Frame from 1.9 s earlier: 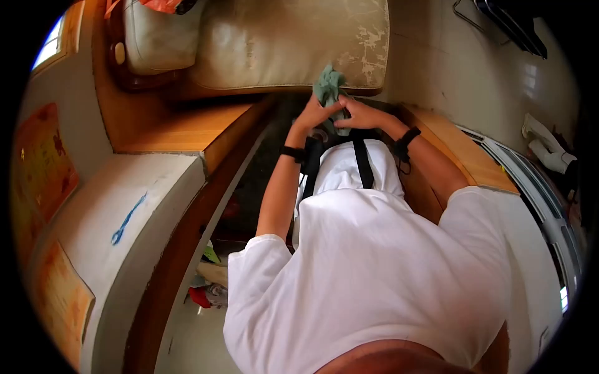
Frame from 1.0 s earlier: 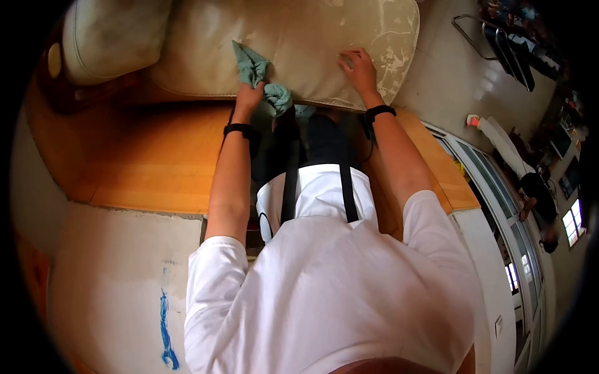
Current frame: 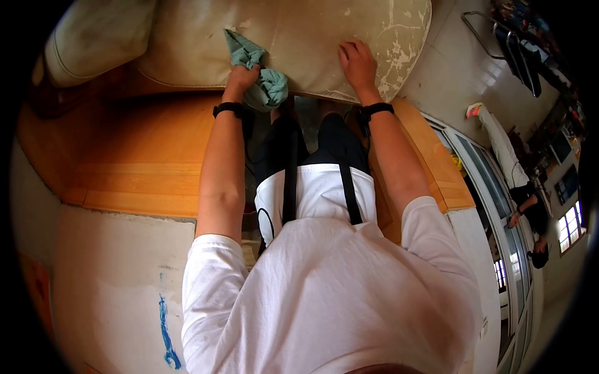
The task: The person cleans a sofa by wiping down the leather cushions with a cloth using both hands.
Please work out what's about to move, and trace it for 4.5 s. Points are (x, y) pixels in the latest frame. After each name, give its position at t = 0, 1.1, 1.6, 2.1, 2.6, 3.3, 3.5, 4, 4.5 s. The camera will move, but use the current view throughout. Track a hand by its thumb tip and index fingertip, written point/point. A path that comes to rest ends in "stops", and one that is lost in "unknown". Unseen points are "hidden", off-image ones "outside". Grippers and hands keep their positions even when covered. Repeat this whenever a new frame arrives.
green cleaning cloth: (256, 71) (298, 62) (259, 40) (371, 56) (372, 58) (371, 58) (372, 58) (372, 56) (375, 24)
left hand: (259, 65)/(242, 70) (298, 84)/(307, 57) (267, 57)/(247, 53) (248, 30)/(244, 27) (244, 29)/(241, 25) (240, 30)/(233, 37) (247, 35)/(242, 38) (241, 31)/(245, 27) (244, 39)/(240, 38)
right hand: (341, 49)/(342, 44) (329, 62)/(344, 41) (297, 77)/(295, 41) (367, 60)/(374, 44) (367, 58)/(369, 40) (368, 60)/(368, 39) (369, 60)/(370, 40) (370, 55)/(370, 39) (371, 21)/(382, 11)

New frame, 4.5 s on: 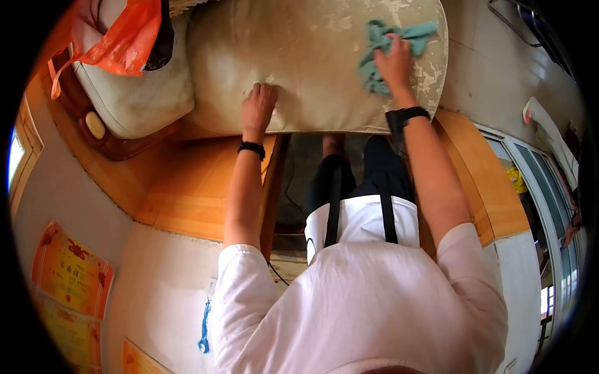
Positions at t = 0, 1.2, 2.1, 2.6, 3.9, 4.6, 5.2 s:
green cleaning cloth: (386, 52) (268, 117) (281, 113) (272, 114) (272, 89) (270, 95) (273, 144)
left hand: (270, 92)/(267, 92) (273, 121)/(264, 110) (278, 134)/(264, 118) (288, 137)/(269, 128) (285, 93)/(271, 71) (279, 108)/(260, 88) (287, 148)/(268, 143)
right hand: (381, 50)/(388, 35) (287, 125)/(279, 120) (294, 110)/(280, 103) (277, 118)/(270, 111) (287, 94)/(284, 91) (285, 88)/(274, 86) (291, 155)/(281, 154)

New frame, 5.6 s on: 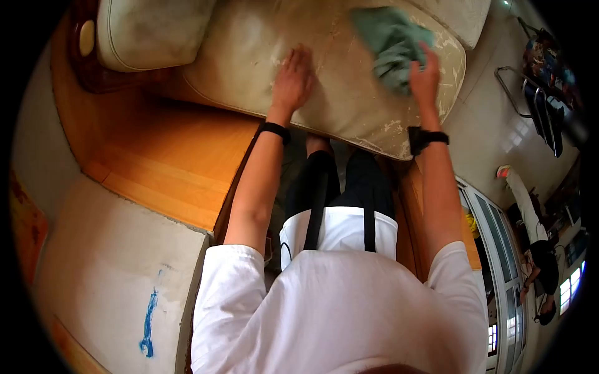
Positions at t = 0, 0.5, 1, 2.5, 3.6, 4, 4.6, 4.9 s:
green cleaning cloth: (394, 45) (246, 106) (322, 58) (429, 68) (295, 90) (416, 143) (387, 141) (380, 131)
left hand: (313, 74)/(308, 50) (279, 129)/(249, 119) (339, 82)/(325, 55) (423, 82)/(432, 59) (286, 116)/(274, 110) (397, 149)/(387, 133) (353, 117)/(339, 105) (359, 96)/(342, 88)
right hand: (417, 61)/(421, 43) (259, 123)/(255, 117) (348, 63)/(352, 43) (432, 96)/(453, 97) (331, 111)/(328, 98) (434, 141)/(443, 133) (407, 153)/(408, 153) (400, 123)/(398, 135)

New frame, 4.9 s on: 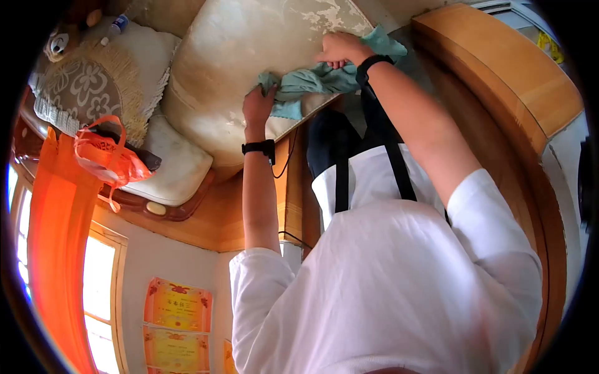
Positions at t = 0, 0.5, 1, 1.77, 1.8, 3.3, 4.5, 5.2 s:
green cleaning cloth: (318, 79) (335, 68) (344, 67) (310, 103) (307, 103) (301, 95) (253, 109) (249, 127)
left hand: (274, 85)/(264, 94) (304, 62)/(296, 65) (317, 80)/(310, 84) (270, 112)/(261, 104) (273, 113)/(263, 105) (258, 87)/(255, 87) (269, 133)/(247, 133) (265, 127)/(252, 124)
right hand: (317, 58)/(333, 63) (325, 53)/(332, 49) (316, 57)/(334, 52) (330, 100)/(331, 91) (325, 98)/(327, 90) (327, 79)/(319, 61) (246, 122)/(235, 124) (264, 125)/(249, 128)

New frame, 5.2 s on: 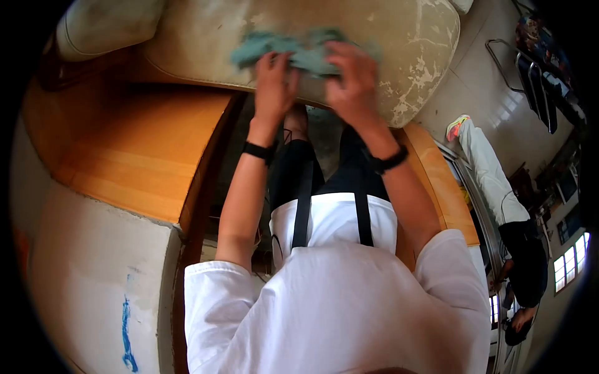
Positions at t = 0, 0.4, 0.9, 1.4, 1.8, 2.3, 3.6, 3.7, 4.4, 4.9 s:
green cleaning cloth: (298, 52) (399, 76) (276, 117) (290, 30) (219, 27) (245, 110) (228, 34) (247, 48) (233, 27) (219, 31)
left hand: (294, 70)/(289, 52) (393, 104)/(398, 91) (292, 143)/(280, 137) (262, 126)/(252, 119) (256, 127)/(239, 123) (249, 124)/(240, 113) (223, 66)/(208, 55) (250, 70)/(241, 56) (231, 55)/(225, 43) (222, 50)/(208, 37)
right hand: (333, 74)/(331, 59) (408, 88)/(421, 72) (277, 128)/(266, 123) (312, 11)/outside (231, 66)/(222, 41) (256, 109)/(255, 93) (260, 44)/(240, 38) (286, 69)/(265, 62) (269, 35)/(244, 32) (247, 38)/(234, 35)

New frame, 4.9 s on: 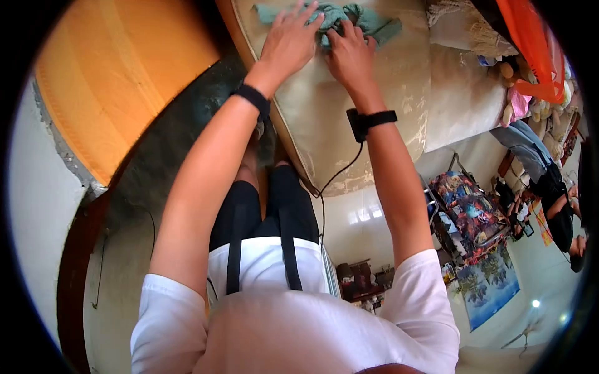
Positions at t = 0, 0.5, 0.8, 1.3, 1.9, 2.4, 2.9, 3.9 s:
green cleaning cloth: (333, 21) (351, 46) (334, 51) (348, 34) (370, 99) (343, 40) (313, 36) hidden
left hand: (313, 33)/(325, 13) (300, 77)/(313, 52) (305, 65)/(323, 45) (324, 60)/(344, 37) (344, 123)/(351, 105) (316, 71)/(318, 53) (298, 33)/(296, 17) unknown
right hand: (333, 50)/(331, 36) (337, 76)/(335, 57) (323, 77)/(327, 68) (338, 63)/(342, 49) (350, 122)/(358, 110) (324, 58)/(329, 49) (332, 41)/(331, 31) unknown

